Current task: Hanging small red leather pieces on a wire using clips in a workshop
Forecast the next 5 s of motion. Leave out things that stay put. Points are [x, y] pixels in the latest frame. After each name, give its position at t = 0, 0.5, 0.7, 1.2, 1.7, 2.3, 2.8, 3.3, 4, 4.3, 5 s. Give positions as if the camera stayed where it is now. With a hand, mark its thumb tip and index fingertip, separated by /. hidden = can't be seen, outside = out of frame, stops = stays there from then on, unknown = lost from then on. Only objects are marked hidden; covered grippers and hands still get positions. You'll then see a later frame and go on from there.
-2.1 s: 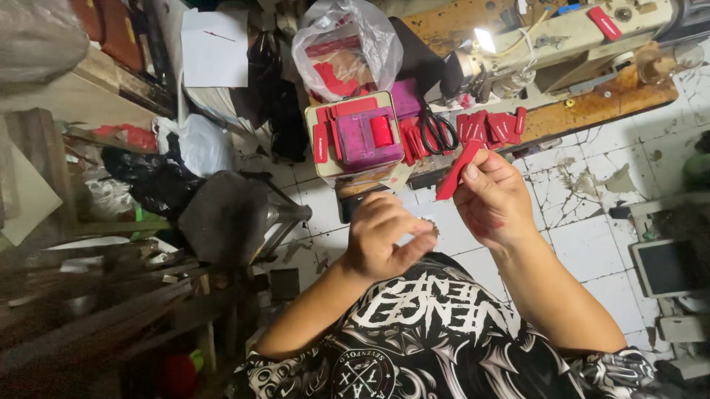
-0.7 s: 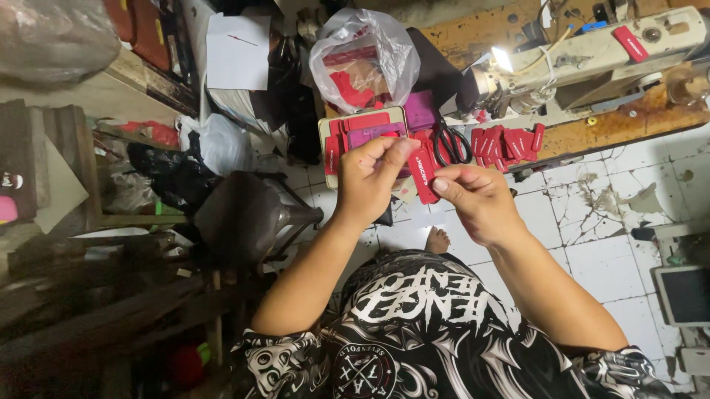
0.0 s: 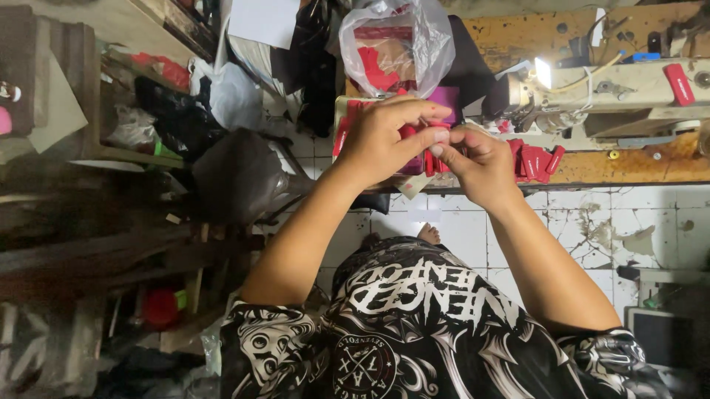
red leather tag with white lettering: [439, 129] [434, 139] [434, 139] [433, 139] [428, 138] [415, 137] [413, 139] [421, 140] [420, 136] stops
left hand: [445, 133]/[447, 115] [430, 132]/[429, 130] [428, 134]/[426, 132] [424, 134]/[422, 134] [419, 131]/[422, 132] [404, 135]/[402, 133] [401, 136]/[399, 136] [406, 138]/[404, 139] [404, 136]/[403, 137] [400, 137]/[400, 140] [390, 132]/[399, 128]
right hand: [430, 148]/[438, 143] [417, 134]/[422, 135] [415, 136]/[417, 135] [419, 141]/[428, 142] [418, 144]/[420, 140] [418, 143]/[418, 140] [421, 146]/[422, 139] [433, 146]/[434, 142] [437, 137]/[435, 132] [432, 139]/[431, 131] [419, 142]/[419, 136]

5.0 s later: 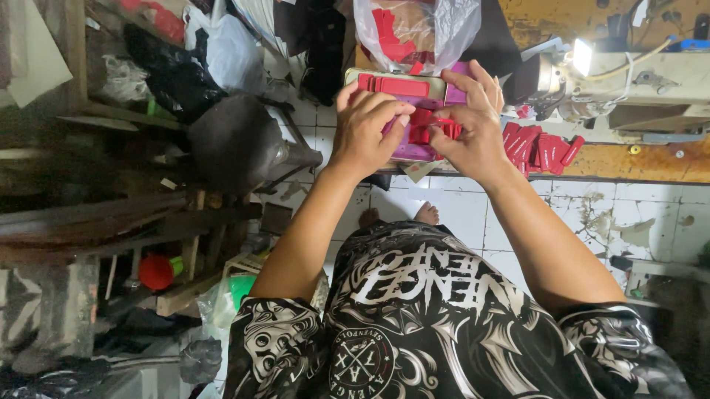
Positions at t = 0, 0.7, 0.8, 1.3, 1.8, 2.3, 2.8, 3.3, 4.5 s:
red leather tag with white lettering: [433, 120] [435, 122] [435, 121] [422, 119] [418, 121] [429, 122] [439, 123] [442, 123] [486, 150]
left hand: [403, 116]/[412, 112] [425, 129]/[436, 92] [428, 128]/[441, 92] [411, 120]/[427, 95] [396, 122]/[413, 101] [407, 125]/[429, 105] [424, 125]/[443, 107] [427, 129]/[445, 108] [476, 146]/[479, 90]
right hand: [433, 128]/[434, 121] [432, 128]/[435, 121] [430, 130]/[434, 119] [429, 126]/[429, 119] [430, 129]/[428, 119] [444, 130]/[446, 125] [452, 130]/[461, 122] [452, 130]/[463, 122] [478, 174]/[490, 155]

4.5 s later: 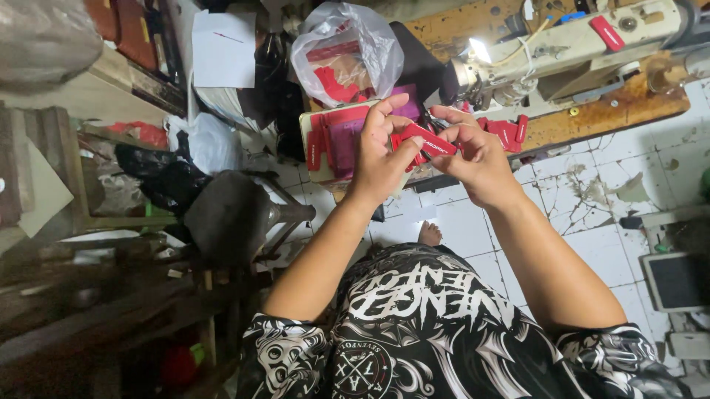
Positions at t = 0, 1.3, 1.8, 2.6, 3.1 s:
red leather tag with white lettering: [428, 142] outside outside outside outside
left hand: [419, 141]/[405, 97] [489, 225]/[498, 216] outside outside unknown
right hand: [430, 163]/[434, 145] [694, 337]/[698, 342] outside outside outside

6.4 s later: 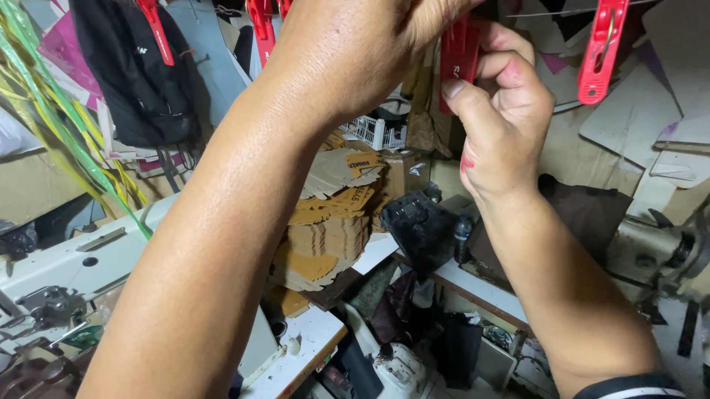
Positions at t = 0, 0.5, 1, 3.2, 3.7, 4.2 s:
red leather tag with white lettering: [457, 67] [424, 64] [401, 61] hidden hidden hidden
right hand: [451, 84]/[461, 81] [423, 77]/[424, 75] [399, 70]/[410, 79] unknown

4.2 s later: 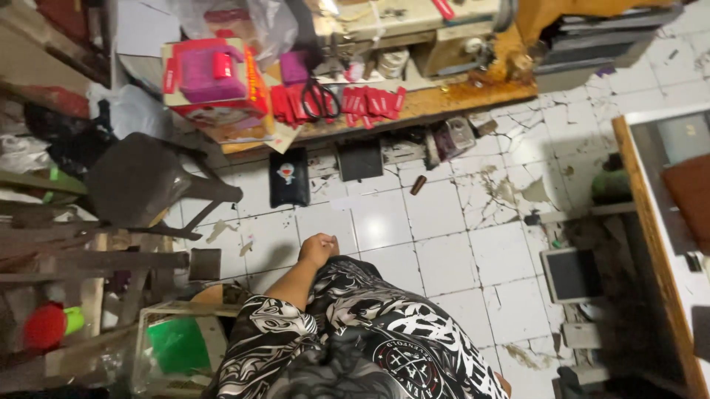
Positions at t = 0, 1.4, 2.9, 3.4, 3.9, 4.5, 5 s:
red leather tag with white lettering: [171, 75] [192, 98] [249, 53] [243, 42] [253, 36] [273, 73] [274, 73]
left hand: [332, 242]/[332, 238] [176, 92]/[157, 79] [156, 12]/[165, 7] outside outside [220, 42]/[219, 41] [223, 42]/[219, 39]

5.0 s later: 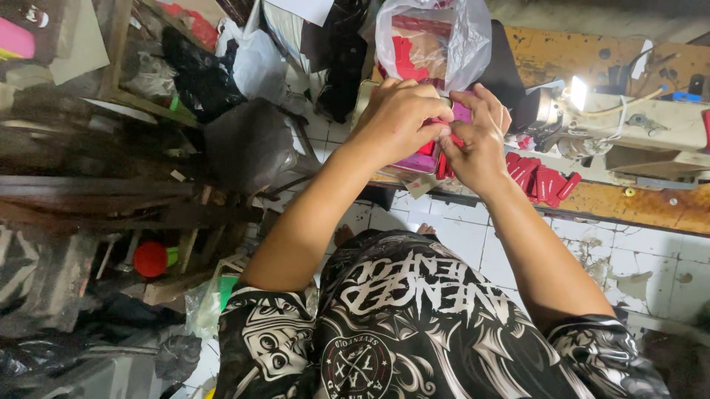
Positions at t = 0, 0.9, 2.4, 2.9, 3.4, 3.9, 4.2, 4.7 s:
red leather tag with white lettering: [453, 133] [441, 132] [446, 132] [448, 131] [443, 128] [437, 128] stops
left hand: [445, 131]/[443, 127] [430, 118]/[428, 122] [421, 126]/[421, 130] [429, 129]/[434, 127] [425, 127]/[425, 127] [419, 127]/[423, 127] [404, 130]/[427, 106] [424, 127]/[446, 101]
right hand: [438, 135]/[445, 136] [437, 137]/[436, 131] [455, 138]/[456, 133] [449, 139]/[441, 128] [441, 148]/[443, 124] [431, 138]/[433, 132] stops

